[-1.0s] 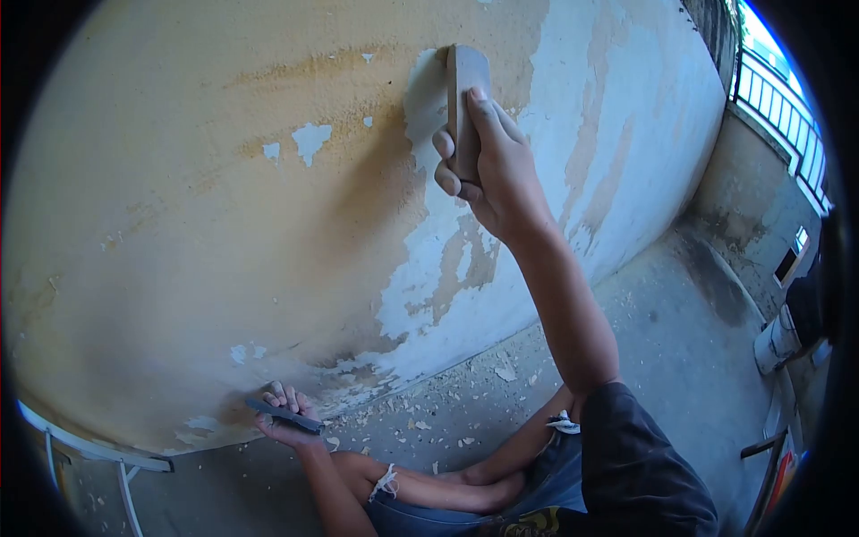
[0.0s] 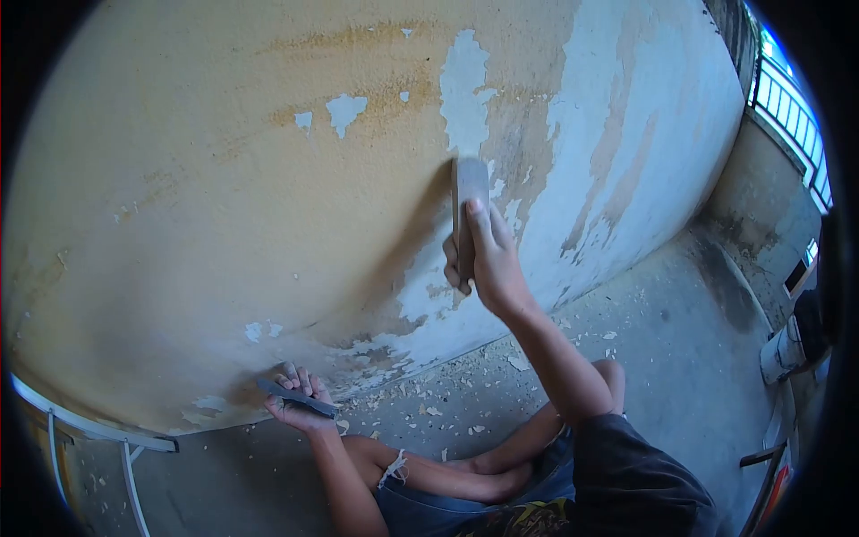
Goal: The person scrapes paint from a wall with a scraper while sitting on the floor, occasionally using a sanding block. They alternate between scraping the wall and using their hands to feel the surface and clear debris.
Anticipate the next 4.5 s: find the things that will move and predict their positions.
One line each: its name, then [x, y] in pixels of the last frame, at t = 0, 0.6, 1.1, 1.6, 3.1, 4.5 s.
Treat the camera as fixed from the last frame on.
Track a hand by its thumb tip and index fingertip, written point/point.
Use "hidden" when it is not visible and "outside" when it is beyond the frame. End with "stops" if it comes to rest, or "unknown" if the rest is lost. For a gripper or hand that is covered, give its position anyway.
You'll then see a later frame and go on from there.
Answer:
gray rectangular sanding block: [470, 219] [432, 199] [401, 226] [447, 286] [407, 312] [478, 399]
dark gray sandpaper sheet: [297, 397] [295, 400] [291, 400] [293, 399] [297, 398] [442, 403]
left hand: [269, 390]/[287, 387] [268, 390]/[286, 390] [266, 392]/[283, 391] [267, 389]/[284, 389] [272, 389]/[290, 388] [440, 383]/[429, 394]
right hand: [479, 200]/[456, 219] [428, 179]/[420, 194] [396, 234]/[405, 208] [439, 293]/[448, 277] [408, 315]/[421, 309] [474, 403]/[472, 398]

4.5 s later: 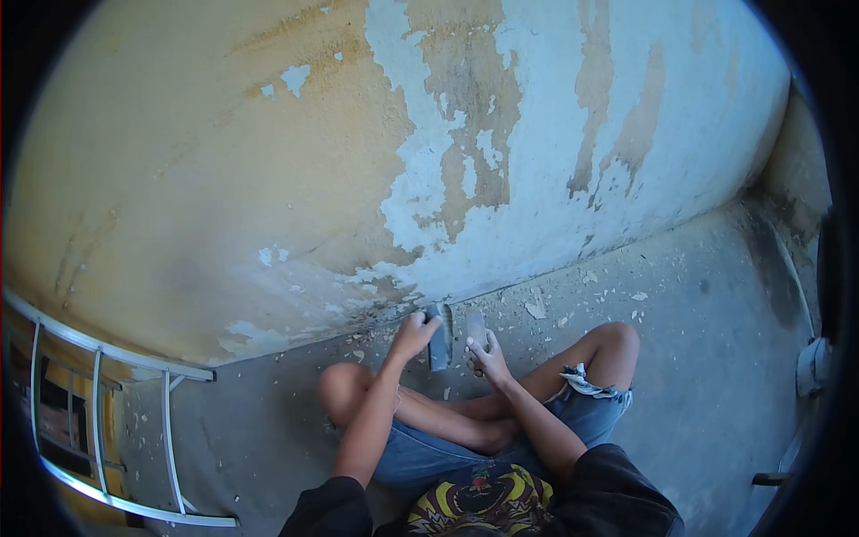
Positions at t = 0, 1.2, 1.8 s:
gray rectangular sanding block: [475, 337] [529, 340] [494, 334]
dark gray sandpaper sheet: [439, 337] [480, 339] [447, 346]
left hand: [437, 316]/[429, 327] [494, 330]/[484, 326] [438, 354]/[436, 348]
right hand: [468, 339]/[471, 336] [511, 354]/[527, 339] [485, 348]/[495, 338]

